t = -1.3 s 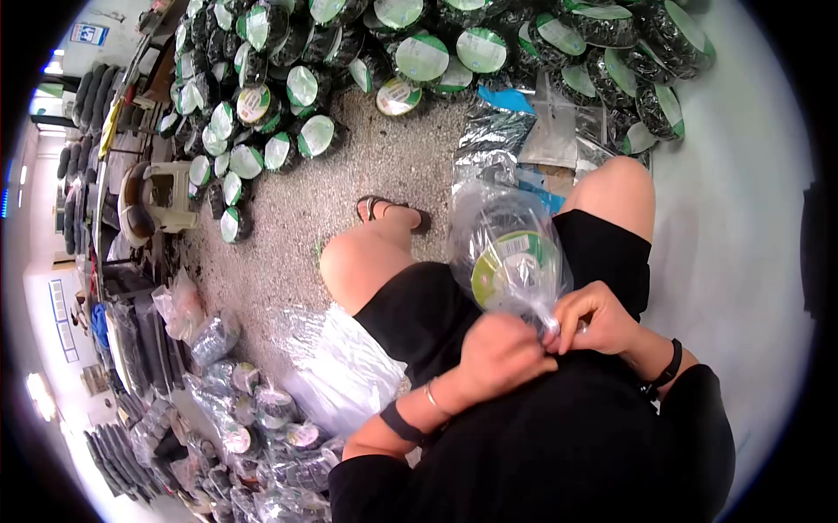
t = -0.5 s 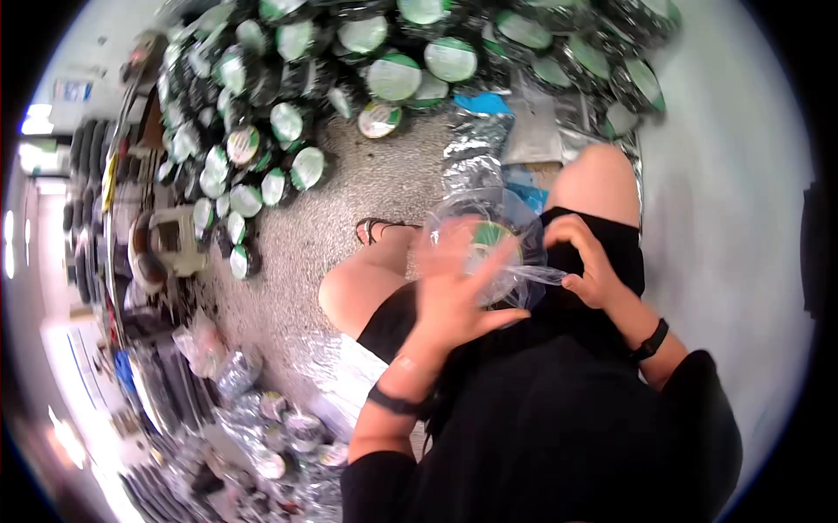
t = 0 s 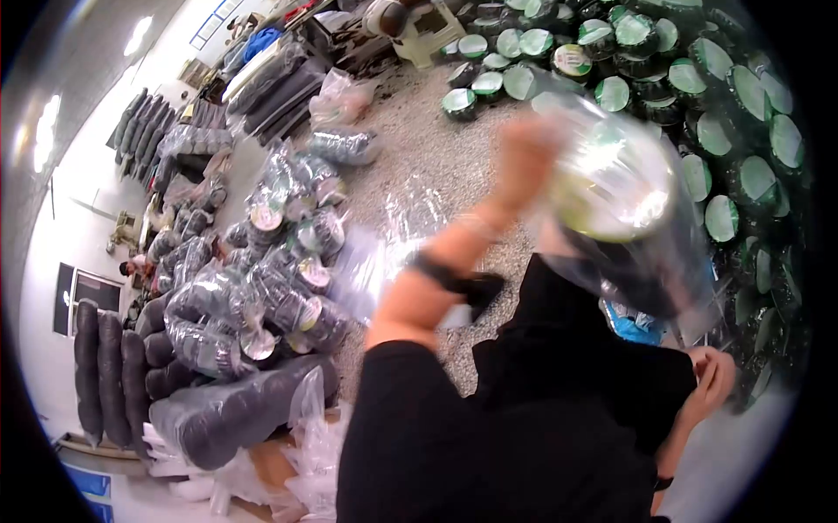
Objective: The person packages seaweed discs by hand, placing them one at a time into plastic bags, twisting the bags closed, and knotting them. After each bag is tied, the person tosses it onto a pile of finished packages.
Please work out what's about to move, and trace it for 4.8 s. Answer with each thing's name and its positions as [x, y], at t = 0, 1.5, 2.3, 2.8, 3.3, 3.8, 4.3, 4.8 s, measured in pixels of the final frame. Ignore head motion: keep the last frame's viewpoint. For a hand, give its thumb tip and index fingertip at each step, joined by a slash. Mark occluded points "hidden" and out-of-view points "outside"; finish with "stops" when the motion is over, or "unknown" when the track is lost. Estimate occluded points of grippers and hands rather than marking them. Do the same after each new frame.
clear plastic bag: hidden [496, 167] [700, 247] [710, 226] [692, 228] [651, 244] [668, 221] [662, 268]
wrapped seaweed disc with green label: hidden hidden hidden hidden [745, 246] [657, 220] [663, 188] [701, 213]
left hand: [534, 163]/[532, 155] [522, 177]/[525, 184] [627, 239]/[631, 250] [675, 212]/[683, 224] [637, 216]/[653, 223] [677, 280]/[684, 284] [691, 293]/[685, 299] [634, 213]/[645, 215]
right hand: [713, 364]/[706, 358] [639, 277]/[638, 279] [750, 256]/[751, 256] unknown

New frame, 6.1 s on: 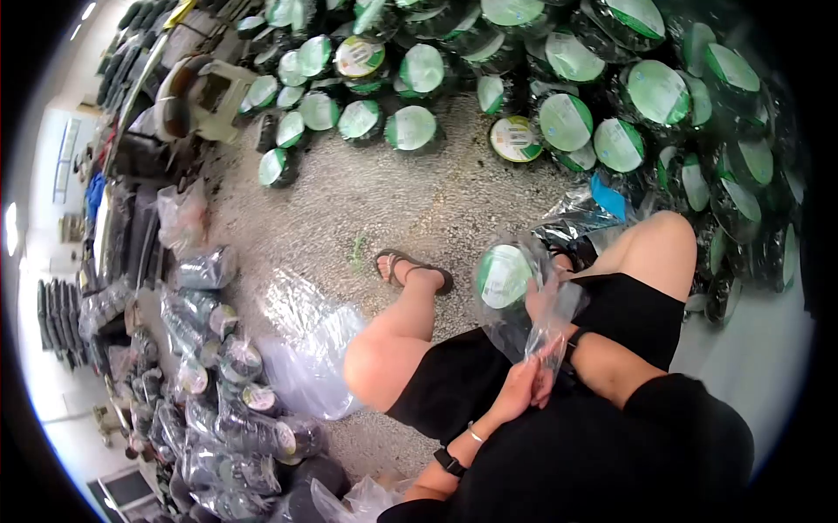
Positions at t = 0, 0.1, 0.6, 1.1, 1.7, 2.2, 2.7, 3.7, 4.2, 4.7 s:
clear plastic bag: [526, 301] [518, 292] [495, 239] [510, 258] [493, 240] [527, 315] [513, 256] [519, 260] [500, 245] [472, 340]
wrapped seaweed disc with green label: [504, 277] [498, 278] [496, 233] [514, 263] hidden hidden hidden hidden hidden hidden
wrapped seaweed disc with green label: [564, 122] [564, 122] [566, 117] [571, 108] [542, 118] [512, 275] [546, 225] hidden hidden hidden
wrapped seaweed disc with green label: [628, 20] [628, 20] [628, 20] [628, 20] [628, 20] [628, 20] outside [531, 252] [507, 251] [486, 312]
wrapped seaweed disc with green label: hidden hidden hidden hidden hidden hidden hidden hidden [524, 130] [559, 223]
left hand: [529, 354]/[549, 337] [512, 323]/[534, 304] [421, 265]/[455, 250] [428, 270]/[464, 256] [408, 255]/[433, 238] [514, 359]/[530, 322] [439, 295]/[453, 274] [425, 302]/[450, 256] [409, 279]/[439, 242] [370, 366]/[386, 314]
right hand: [530, 286]/[545, 274] [525, 276]/[539, 258] [571, 127]/[558, 139] [584, 115]/[575, 130] [567, 150]/[550, 152] [523, 293]/[532, 266] [648, 8]/[642, 21] [607, 162]/[604, 142] [544, 114]/[557, 124] [580, 286]/[586, 225]

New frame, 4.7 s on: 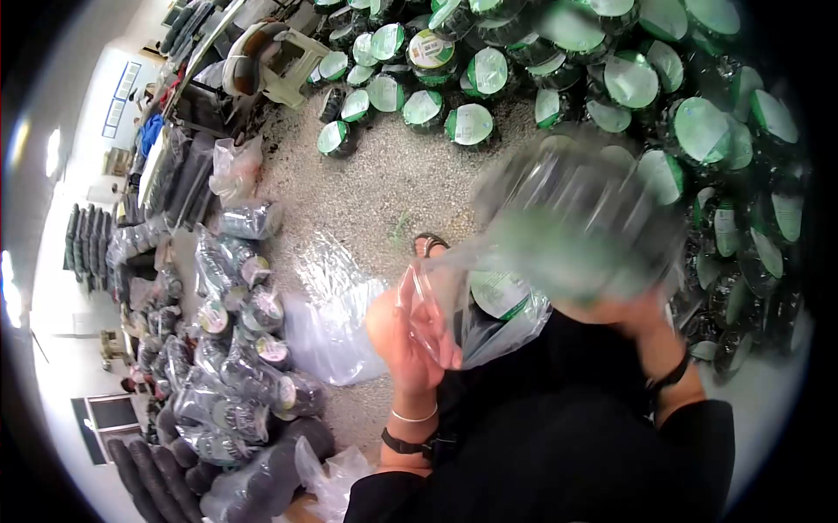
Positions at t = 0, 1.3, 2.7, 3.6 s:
clear plastic bag: [482, 307] [547, 456] [592, 367] [622, 368]
wrapped seaweed disc with green label: [579, 225] [550, 428] [583, 374] [625, 366]
left hand: [390, 308]/[414, 271] [420, 514]/[401, 517] [610, 465]/[642, 440] [592, 434]/[585, 435]
right hand: [588, 286]/[603, 231] [699, 440]/[718, 437] [608, 458]/[608, 458] [680, 414]/[661, 432]

